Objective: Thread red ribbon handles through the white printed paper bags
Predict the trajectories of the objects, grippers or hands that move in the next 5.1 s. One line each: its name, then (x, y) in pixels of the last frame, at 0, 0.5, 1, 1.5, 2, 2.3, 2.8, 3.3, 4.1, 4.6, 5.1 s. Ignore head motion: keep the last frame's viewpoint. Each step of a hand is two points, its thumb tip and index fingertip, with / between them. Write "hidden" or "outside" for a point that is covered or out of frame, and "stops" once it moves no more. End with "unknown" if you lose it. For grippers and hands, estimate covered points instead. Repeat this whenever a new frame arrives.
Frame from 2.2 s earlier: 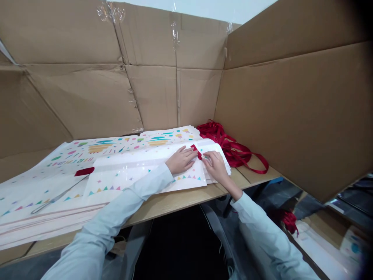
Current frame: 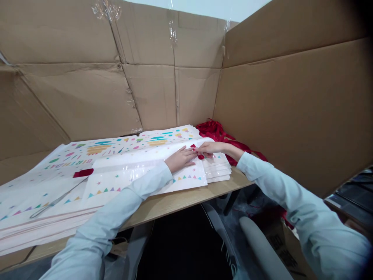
left hand: (195, 164)/(199, 156) (195, 164)/(199, 155) (195, 163)/(199, 155) (196, 164)/(198, 152) (98, 156)/(95, 155) (81, 171)/(79, 171) (87, 171)/(83, 170) (81, 172)/(80, 169) (80, 168)/(81, 164) (65, 166)/(65, 163) (78, 173)/(85, 165)
right hand: (192, 150)/(203, 157) (196, 149)/(202, 154) (196, 151)/(202, 154) (197, 160)/(196, 151) (193, 163)/(194, 154) (192, 163)/(193, 154) (193, 162)/(194, 154) (193, 163)/(193, 154) (192, 162)/(194, 154) (192, 161)/(197, 150) (194, 162)/(197, 151)

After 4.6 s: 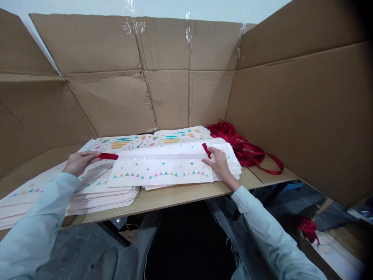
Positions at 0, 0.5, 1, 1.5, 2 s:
left hand: (98, 156)/(98, 153) (109, 161)/(113, 156) (112, 163)/(114, 161) (109, 164)/(111, 157) (113, 161)/(114, 158)
right hand: (203, 158)/(208, 149) (205, 159)/(209, 149) (204, 159)/(208, 149) (205, 157)/(212, 155) (209, 150)/(212, 154)

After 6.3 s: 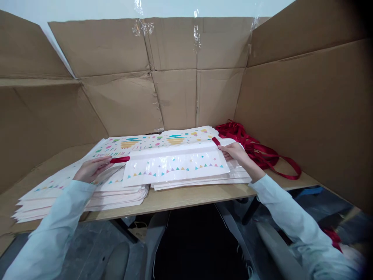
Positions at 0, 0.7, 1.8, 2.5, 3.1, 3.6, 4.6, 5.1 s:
white printed paper bag: (175, 158) (171, 160) (175, 157) (171, 160) (170, 159) (180, 143) (199, 152) (199, 152)
red ribbon handle: (216, 142) (215, 142) (217, 142) (217, 141) (215, 145) (133, 140) (147, 155) (147, 155)

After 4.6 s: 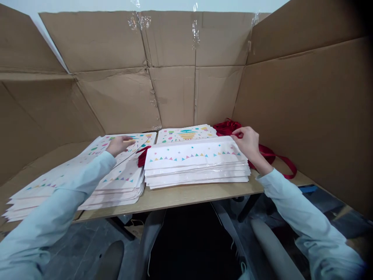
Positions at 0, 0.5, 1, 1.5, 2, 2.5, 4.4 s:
white printed paper bag: (87, 162) (87, 162) (87, 162) (87, 162) (87, 162) (87, 162) (69, 181)
right hand: (231, 136)/(230, 135) (128, 158)/(135, 166) (129, 250)/(146, 239) (136, 211)/(146, 217) unknown

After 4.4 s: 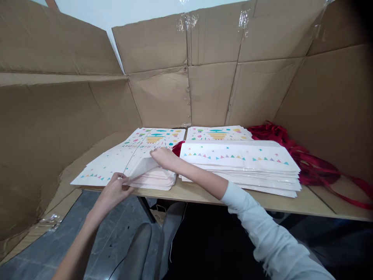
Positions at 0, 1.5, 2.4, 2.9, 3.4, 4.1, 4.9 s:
white printed paper bag: (128, 159) (208, 150) stops
red ribbon handle: hidden (328, 179) (269, 123) (265, 131) (283, 135) (252, 145) (246, 192)
long metal threading needle: hidden (257, 111) (257, 99) (238, 93) (268, 110) (234, 111) (307, 97)
left hand: (132, 184)/(130, 182) (228, 139)/(228, 139) (236, 111)/(241, 110) (238, 116)/(237, 115) (250, 121)/(256, 125) (241, 119)/(231, 122) (248, 146)/(243, 144)
right hand: (156, 156)/(154, 157) (332, 189)/(324, 180) (275, 123)/(277, 127) (270, 122)/(276, 126) (254, 116)/(268, 120) (255, 141)/(259, 144) (245, 131)/(242, 134)

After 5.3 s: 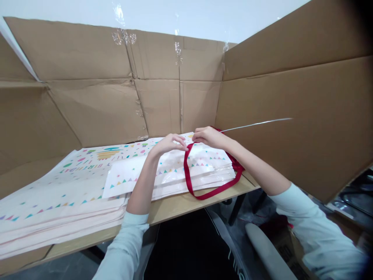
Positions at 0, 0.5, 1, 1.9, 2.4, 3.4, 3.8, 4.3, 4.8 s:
red ribbon handle: (196, 197) (201, 179) (197, 185) (188, 169) (187, 163) (187, 171) (187, 179) (186, 178) (186, 174)
long metal threading needle: (242, 127) (247, 143) (242, 150) (211, 131) (205, 132) (211, 131) (210, 130) (215, 132) (217, 132)
left hand: (188, 149)/(186, 148) (174, 132)/(175, 128) (179, 132)/(179, 133) (166, 122)/(162, 122) (163, 122)/(160, 122) (172, 129)/(171, 127) (174, 134)/(173, 131) (173, 134)/(174, 135) (175, 131)/(175, 136)
right hand: (196, 140)/(195, 143) (202, 135)/(197, 135) (204, 137)/(198, 136) (190, 125)/(184, 124) (189, 125)/(184, 125) (188, 131)/(182, 132) (190, 131)/(186, 134) stops

